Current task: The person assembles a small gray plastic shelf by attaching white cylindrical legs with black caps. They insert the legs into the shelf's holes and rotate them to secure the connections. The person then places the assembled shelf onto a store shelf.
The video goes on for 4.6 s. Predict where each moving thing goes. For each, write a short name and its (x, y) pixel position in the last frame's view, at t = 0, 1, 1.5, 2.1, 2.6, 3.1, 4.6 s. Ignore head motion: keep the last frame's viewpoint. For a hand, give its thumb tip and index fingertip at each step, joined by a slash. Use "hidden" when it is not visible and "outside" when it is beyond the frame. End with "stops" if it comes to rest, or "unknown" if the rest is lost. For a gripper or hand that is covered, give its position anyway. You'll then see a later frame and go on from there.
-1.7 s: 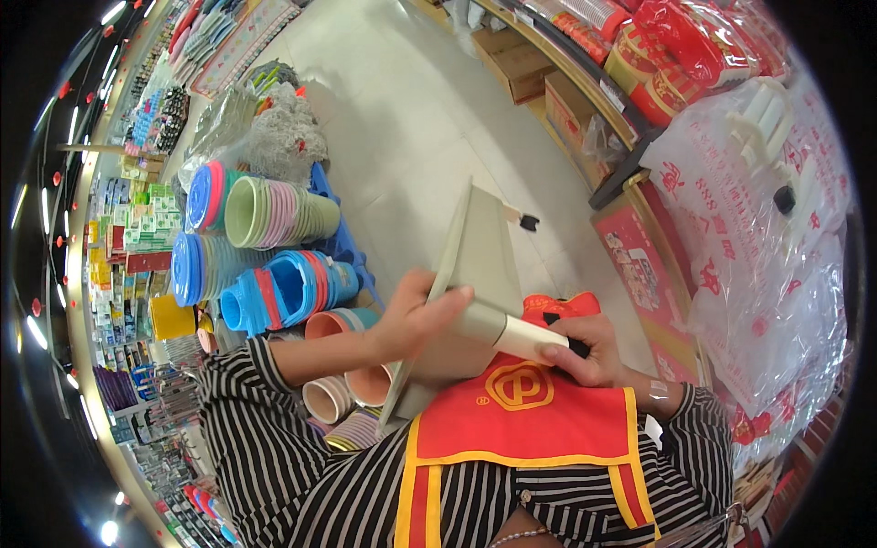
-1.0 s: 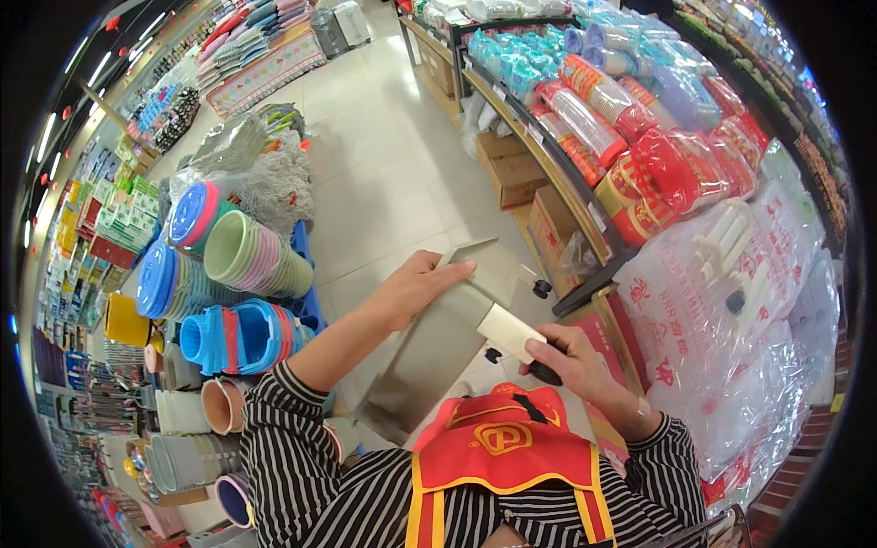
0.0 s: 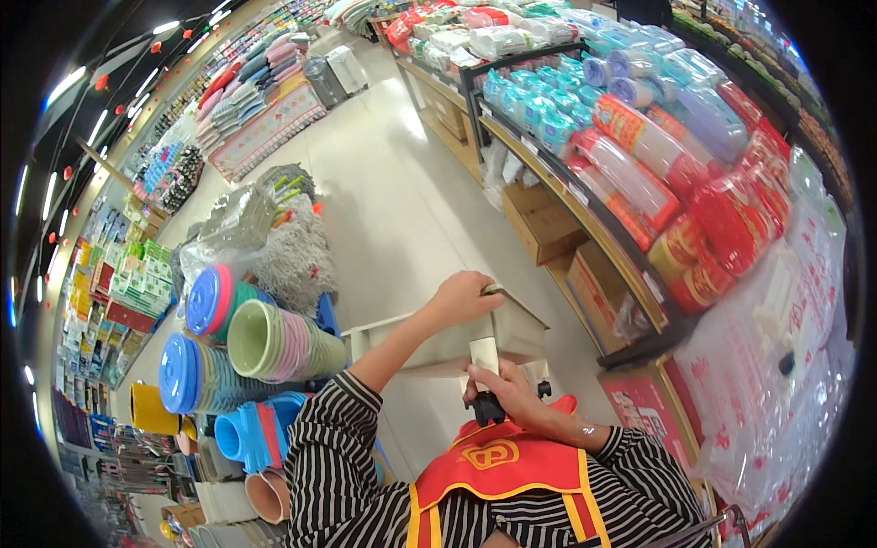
gray plastic shelf tray: (449, 342) (382, 130) (401, 107) (421, 90) (439, 87) (447, 89) (448, 93)
white leg with black caster: (485, 375) (399, 147) (404, 123) (417, 108) (433, 104) (442, 105) (441, 105)
left hand: (495, 297)/(484, 294) (367, 161)/(373, 171) (398, 121)/(403, 136) (413, 103)/(421, 116) (429, 99)/(435, 111) (438, 101)/(443, 113) (438, 105)/(434, 112)
right hand: (474, 365)/(471, 381) (397, 137)/(393, 145) (403, 113)/(400, 121) (420, 98)/(418, 104) (433, 97)/(431, 102) (443, 98)/(440, 102) (442, 98)/(438, 103)

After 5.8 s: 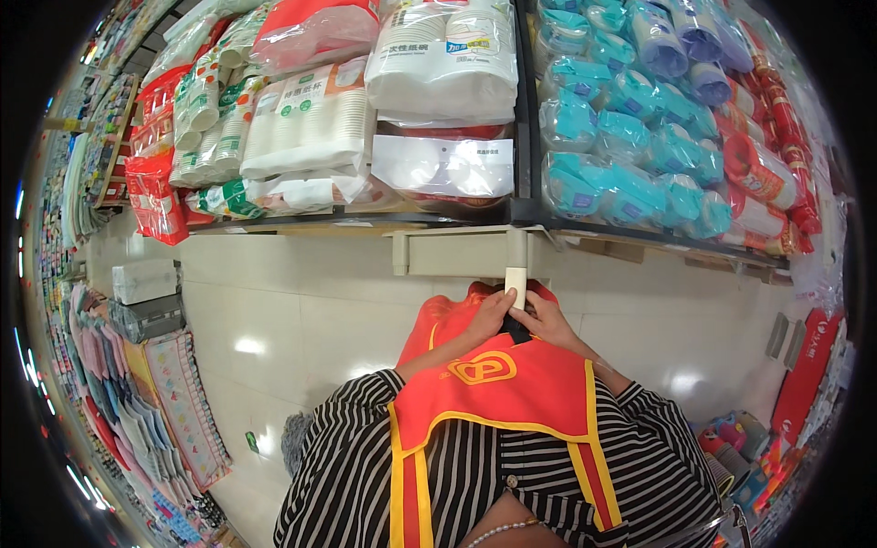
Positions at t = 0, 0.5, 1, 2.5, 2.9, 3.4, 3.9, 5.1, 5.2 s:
gray plastic shelf tray: (462, 251) (458, 254) (464, 257) (465, 260) (464, 255) (469, 280) (479, 344) (701, 347) (710, 342)
white leg with black caster: (515, 296) (517, 296) (522, 294) (522, 297) (519, 294) (526, 317) (541, 388) (709, 379) (714, 374)
left hand: (514, 287)/(524, 301) (515, 289)/(512, 304) (530, 292)/(536, 293) (545, 297)/(542, 300) (540, 285)/(540, 289) (479, 275)/(462, 248) (505, 341)/(481, 330) (711, 346)/(699, 337) (716, 340)/(705, 330)

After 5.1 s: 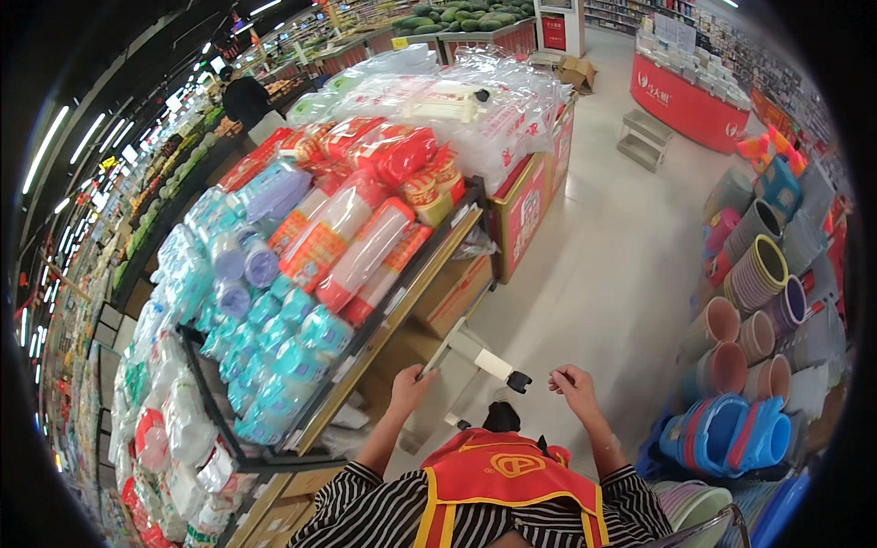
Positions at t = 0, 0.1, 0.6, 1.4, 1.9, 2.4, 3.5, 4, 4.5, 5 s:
gray plastic shelf tray: (433, 384) (460, 357) (476, 301) (490, 262) (507, 253) (527, 244) (520, 252) (520, 252) (518, 272) (505, 367)
white leg with black caster: (500, 370) (518, 349) (520, 280) (505, 227) (508, 223) (515, 219) (506, 221) (501, 219) (508, 213) (501, 286)
white leg with black caster: (471, 97) (471, 97) (471, 97) (471, 97) (474, 94) (469, 119) (468, 115) (477, 115) (480, 123) (552, 292)
left hand: (435, 372)/(421, 382) (458, 350)/(443, 360) (472, 293)/(462, 301) (474, 251)/(473, 265) (493, 248)/(496, 262) (514, 246)/(524, 253) (509, 252)/(514, 261) (513, 251)/(516, 267) (499, 254)/(503, 271) (492, 322)/(493, 337)
right hand: (558, 377)/(554, 379) (572, 344)/(568, 347) (582, 252)/(580, 258) (539, 159)/(538, 163) (472, 95)/(472, 91) (468, 108)/(468, 104) (462, 109)/(464, 108) (470, 112)/(461, 110) (469, 117)/(457, 115) (558, 287)/(551, 298)

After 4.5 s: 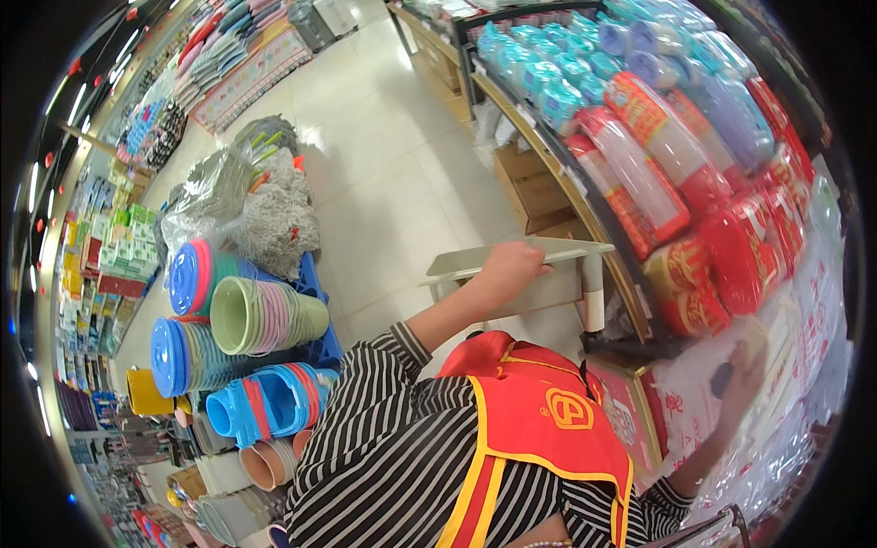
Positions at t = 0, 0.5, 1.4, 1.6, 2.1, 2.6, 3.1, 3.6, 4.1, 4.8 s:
gray plastic shelf tray: (518, 281) (436, 216) (395, 121) (381, 105) (358, 76) (372, 52) (381, 48) (399, 48) (428, 42) (429, 40)
white leg with black caster: (595, 318) (511, 250) (450, 104) (431, 87) (402, 67) (415, 46) (407, 53) (425, 62) (451, 56) (446, 49)
white leg with black caster: (732, 367) (445, 268) (435, 106) (415, 94) (380, 73) (373, 64) (376, 67) (389, 66) (393, 60) (385, 48)
left hand: (549, 271)/(529, 265) (481, 224)/(468, 219) (395, 108)/(384, 120) (381, 90)/(370, 103) (367, 60)/(359, 70) (382, 41)/(378, 49) (383, 45)/(386, 52) (386, 44)/(395, 49) (419, 35)/(422, 44) (430, 32)/(434, 42)
right hand: (743, 346)/(755, 332) (445, 275)/(434, 254) (430, 98)/(426, 102) (412, 85)/(408, 92) (381, 62)/(376, 72) (371, 55)/(366, 66) (380, 57)/(373, 66) (395, 61)/(391, 62) (399, 54)/(396, 58) (390, 43)/(387, 48)

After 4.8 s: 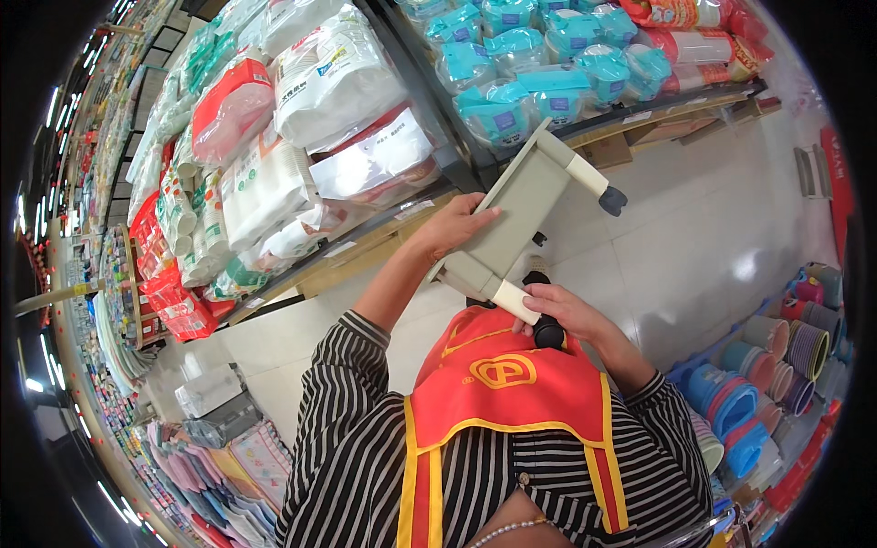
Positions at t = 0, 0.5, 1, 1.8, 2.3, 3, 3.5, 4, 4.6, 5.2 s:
gray plastic shelf tray: (513, 216) (513, 213) (511, 206) (508, 186) (508, 181) (504, 186) (505, 187) (511, 182) (506, 185) (496, 189)
white leg with black caster: (595, 182) (596, 180) (595, 176) (587, 190) (585, 192) (580, 191) (584, 188) (594, 184) (582, 190) (576, 199)
white leg with black caster: (525, 310) (522, 308) (513, 302) (493, 262) (486, 252) stops
left hand: (502, 210)/(502, 211) (505, 208)/(506, 209) (499, 202)/(500, 202) (494, 158)/(480, 175) (480, 176)/(479, 169) (440, 173)/(443, 193) (439, 176)/(441, 197) (438, 180)/(434, 202) (432, 218)/(430, 228) (474, 244)/(488, 252)
right hand: (527, 298)/(515, 307) (523, 299)/(511, 305) (513, 293)/(503, 298) (491, 248)/(477, 257) (481, 240)/(471, 251) (482, 239)/(471, 251) (483, 233)/(470, 248) (480, 231)/(471, 249) (479, 228)/(471, 247) (479, 224)/(466, 244)

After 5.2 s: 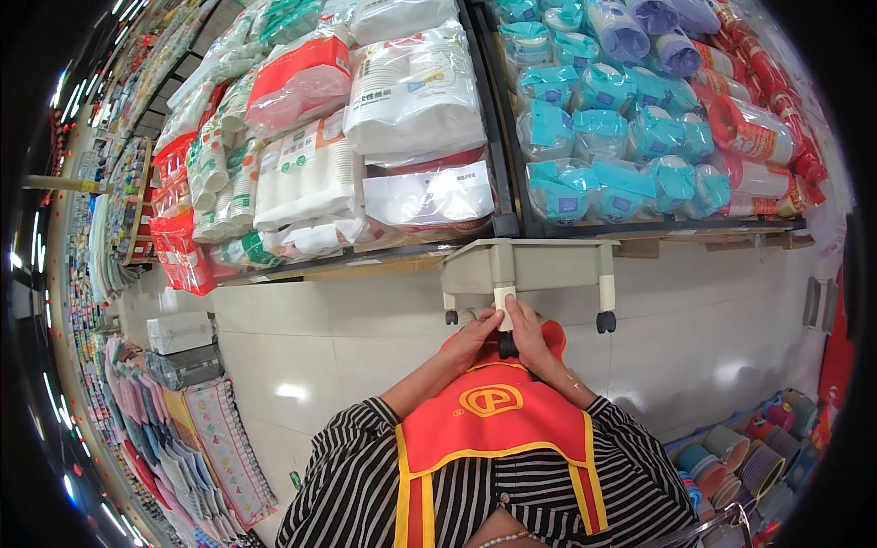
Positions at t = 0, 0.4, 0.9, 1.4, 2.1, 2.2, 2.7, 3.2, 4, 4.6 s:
gray plastic shelf tray: (537, 266) (533, 270) (539, 270) (541, 268) (549, 269) (547, 270) (542, 271) (543, 271) (541, 267) (557, 288)
white leg with black caster: (606, 301) (601, 309) (605, 307) (608, 301) (614, 303) (614, 304) (610, 301) (611, 302) (611, 298) (621, 327)
white leg with black caster: (506, 316) (502, 318) (501, 319) (502, 315) (501, 318) (501, 319) (504, 321) (504, 321) (500, 313) (523, 335)
left hand: (499, 310)/(507, 318) (497, 312)/(500, 319) (502, 327)/(500, 337) (503, 321)/(506, 328) (498, 320)/(506, 325) (498, 318)/(508, 323) (500, 318)/(508, 330) (499, 317)/(507, 329) (496, 309)/(500, 326) (491, 325)/(486, 337)
right hand: (512, 296)/(493, 308) (510, 299)/(492, 309) (509, 298)/(489, 310) (508, 297)/(489, 306) (507, 324)/(496, 317) (507, 324)/(496, 317) (509, 324)/(498, 319) (507, 326)/(497, 320) (507, 314)/(494, 312) (529, 335)/(513, 337)

